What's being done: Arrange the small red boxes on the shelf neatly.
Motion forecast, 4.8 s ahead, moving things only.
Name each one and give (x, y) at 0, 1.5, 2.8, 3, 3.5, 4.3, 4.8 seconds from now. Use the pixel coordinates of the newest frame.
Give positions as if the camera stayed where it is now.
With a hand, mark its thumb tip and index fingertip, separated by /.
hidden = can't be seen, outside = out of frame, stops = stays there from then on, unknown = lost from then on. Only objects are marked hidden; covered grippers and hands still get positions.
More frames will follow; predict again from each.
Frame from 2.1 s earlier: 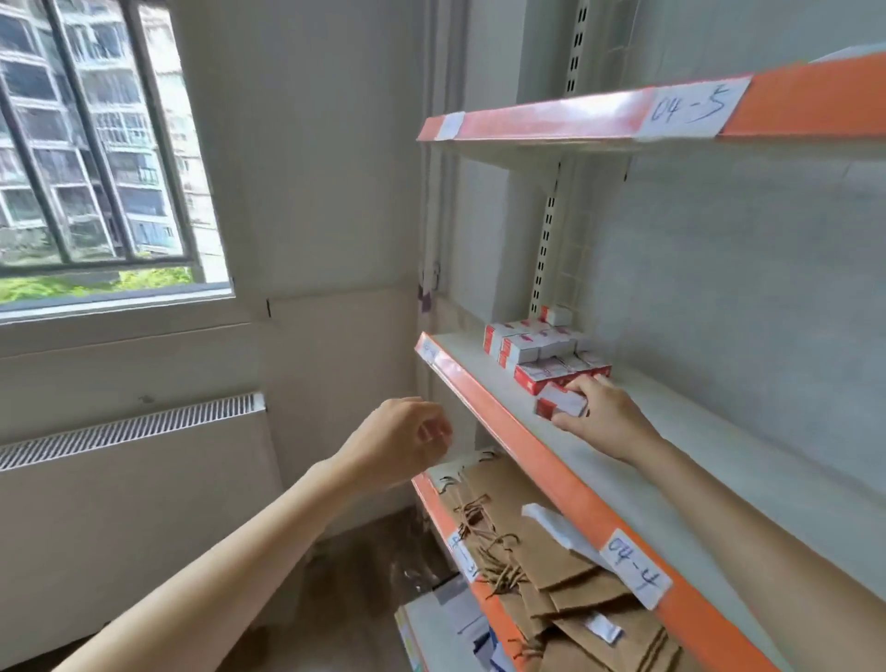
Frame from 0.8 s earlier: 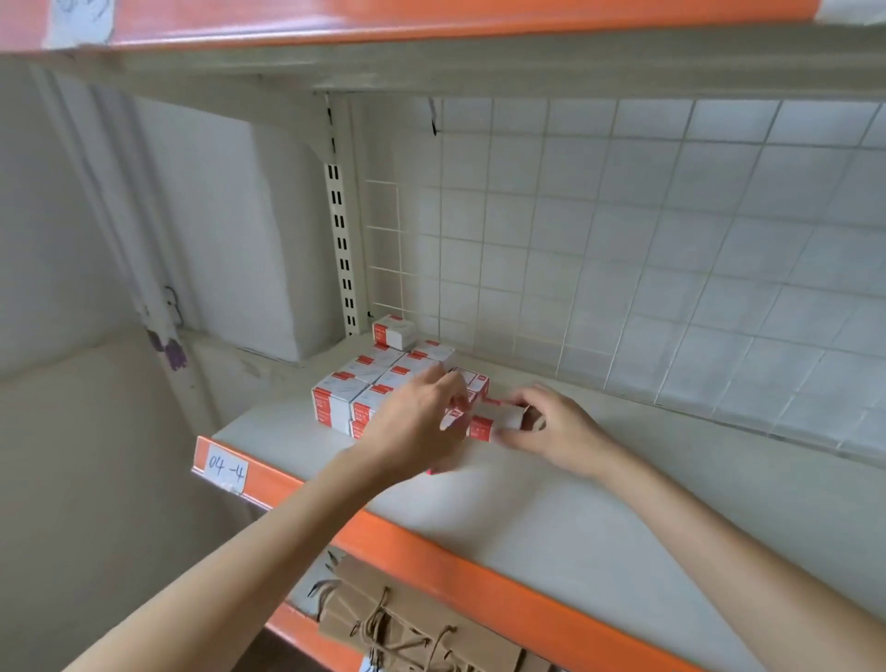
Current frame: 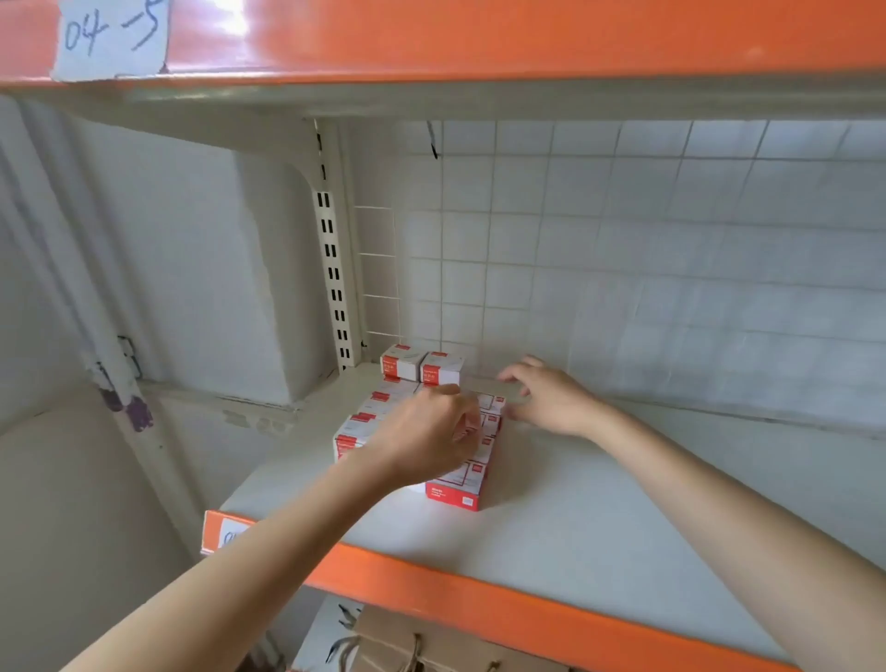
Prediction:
small white box with red marks: hidden outside outside outside outside (615, 494) (609, 466)
left hand: (479, 421)/(475, 419) outside outside outside outside (578, 535)/(564, 508) (565, 434)/(544, 469)
right hand: (499, 407)/(498, 375) outside outside outside outside (594, 508)/(561, 459) (624, 462)/(605, 444)

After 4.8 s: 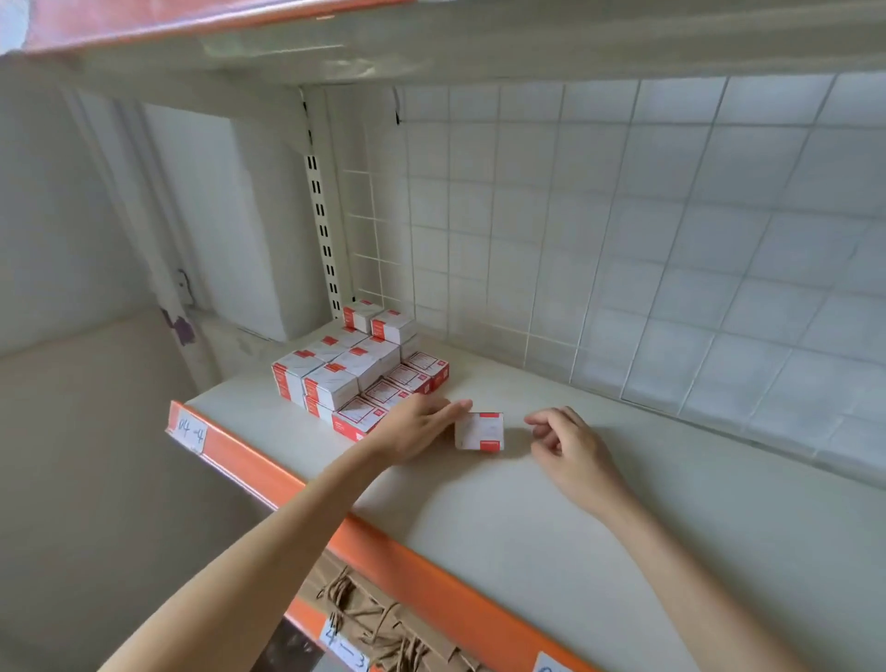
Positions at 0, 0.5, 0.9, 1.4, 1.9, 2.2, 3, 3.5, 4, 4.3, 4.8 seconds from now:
small white box with red marks: (479, 431) (479, 425) (489, 426) (398, 354) (341, 331) stops
left hand: (469, 400)/(442, 429) (475, 429)/(464, 410) (478, 454)/(466, 438) (340, 373)/(343, 372) (297, 358)/(304, 357) (362, 366)/(369, 367) outside unknown
right hand: (537, 443)/(525, 422) (536, 441)/(526, 427) (479, 443)/(489, 417) (379, 358)/(394, 332) (327, 329)/(348, 314) (405, 349)/(411, 330) outside unknown

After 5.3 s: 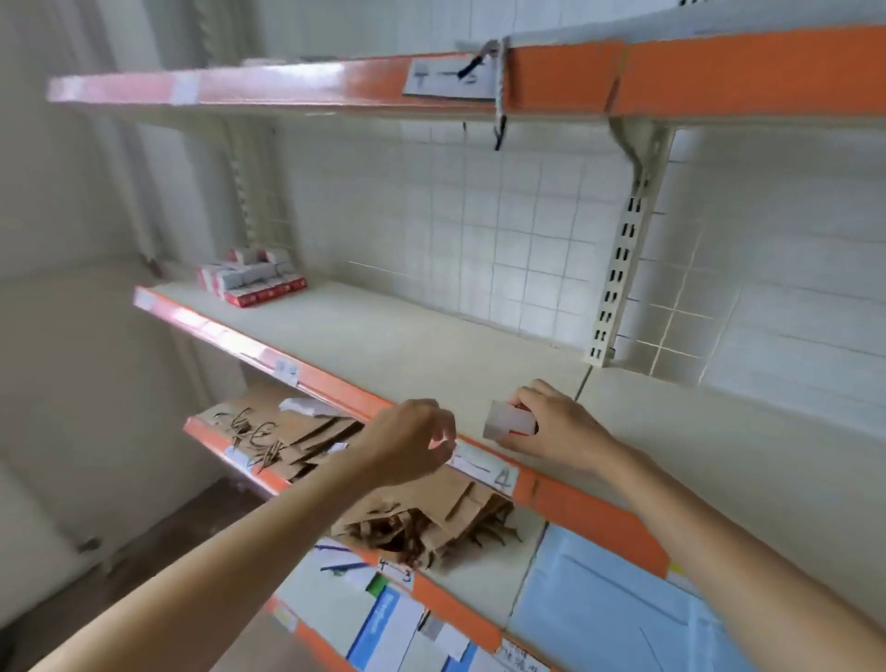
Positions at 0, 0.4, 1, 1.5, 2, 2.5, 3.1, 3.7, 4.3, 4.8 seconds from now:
small white box with red marks: (508, 423) (289, 392) (295, 304) (302, 313) (307, 304) (310, 302) (257, 259) stops
left hand: (460, 438)/(463, 439) (229, 402)/(233, 405) (235, 316)/(240, 318) (295, 316)/(301, 302) (297, 295)/(300, 299) (299, 307)/(296, 311) (224, 266)/(226, 271) (244, 269)/(249, 273) (340, 311)/(349, 313) (520, 424)/(532, 426)
right hand: (498, 437)/(513, 411) (271, 405)/(288, 381) (284, 311)/(297, 298) (348, 315)/(342, 309) (344, 314)/(336, 305) (316, 303)/(324, 302) (249, 258)/(262, 248) (271, 267)/(278, 260) (367, 326)/(376, 320) (560, 457)/(578, 450)

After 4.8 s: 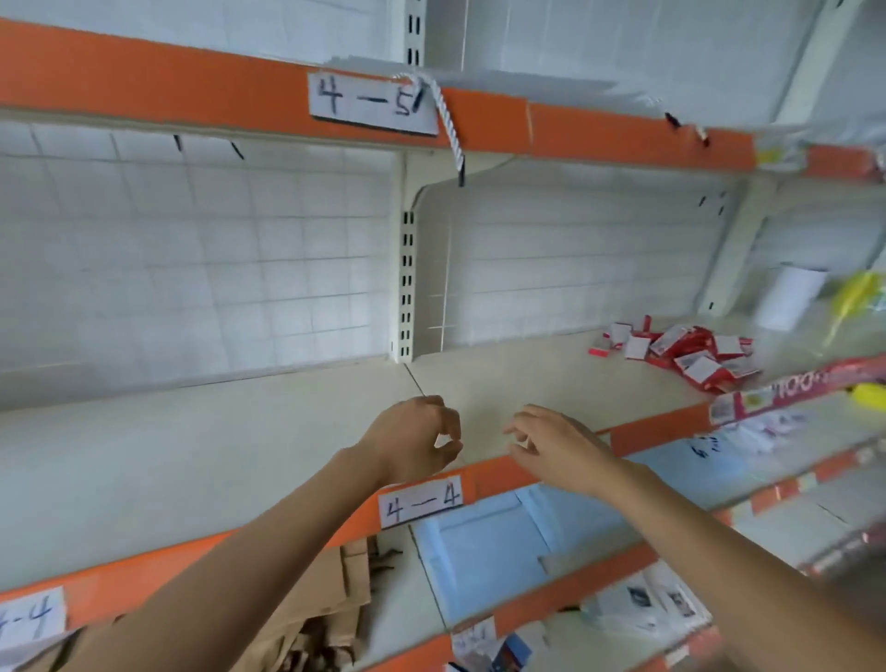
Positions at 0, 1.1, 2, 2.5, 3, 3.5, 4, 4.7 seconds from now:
small red box with white label: (637, 346) (652, 335) (554, 377) outside outside outside outside outside
left hand: (462, 434)/(462, 430) (627, 357)/(621, 355) (499, 439)/(493, 442) outside outside outside outside outside
right hand: (503, 438)/(498, 426) (644, 342)/(639, 328) (507, 398)/(505, 374) outside outside outside (59, 463)/(34, 467) (56, 471)/(27, 474)

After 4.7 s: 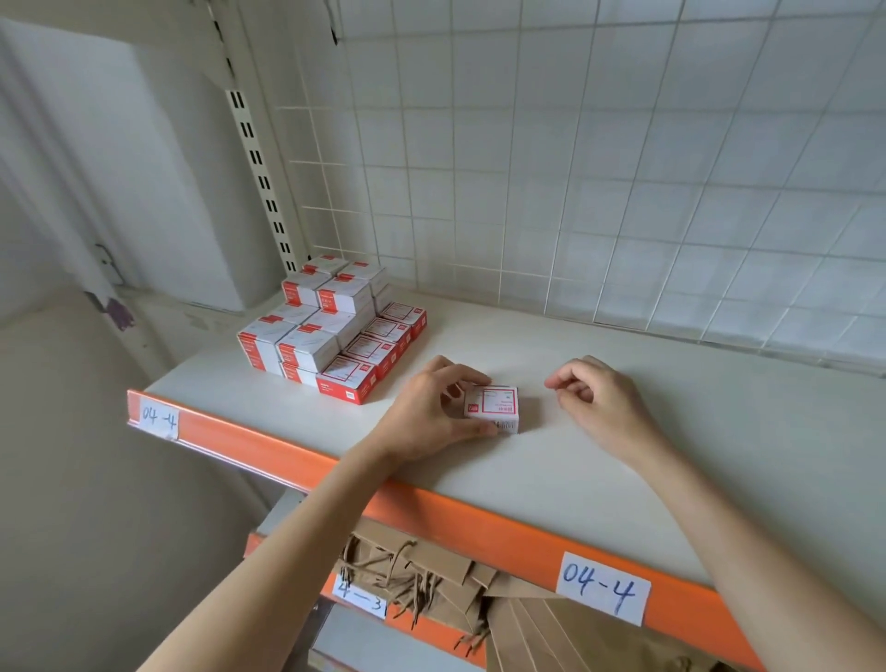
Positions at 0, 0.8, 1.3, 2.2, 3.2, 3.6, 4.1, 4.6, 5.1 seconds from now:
small red box with white label: (491, 407) (453, 377) (263, 297) (260, 297) (394, 273) (394, 303) stops
left hand: (497, 433)/(492, 382) (416, 394)/(414, 378) (257, 362)/(259, 356) (336, 350)/(340, 351) (324, 349)/(323, 352) (337, 351)/(337, 357) (451, 388)/(446, 384) outside outside
right hand: (561, 395)/(547, 391) (447, 393)/(460, 361) (266, 310)/(282, 270) (356, 299)/(357, 277) (399, 290)/(408, 263) (393, 317)/(406, 290) (512, 356)/(503, 325) outside outside

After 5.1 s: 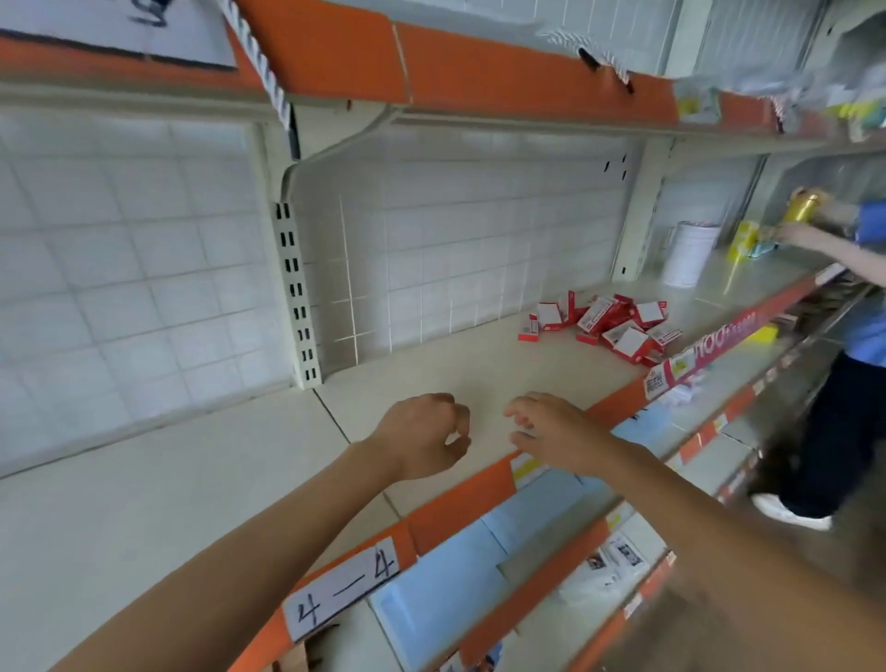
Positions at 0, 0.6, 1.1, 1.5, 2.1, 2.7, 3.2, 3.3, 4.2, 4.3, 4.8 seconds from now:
flat red and white staple box: (529, 328) (529, 328) (526, 332) (506, 357) (362, 484) outside outside outside outside outside outside
left hand: (471, 428)/(471, 423) (531, 350)/(527, 353) (531, 345)/(526, 349) (522, 372)/(516, 377) (378, 586)/(371, 591) unknown
right hand: (509, 429)/(502, 409) (557, 348)/(549, 340) (545, 322)/(515, 315) (510, 366)/(507, 351) (379, 505)/(349, 484) unknown

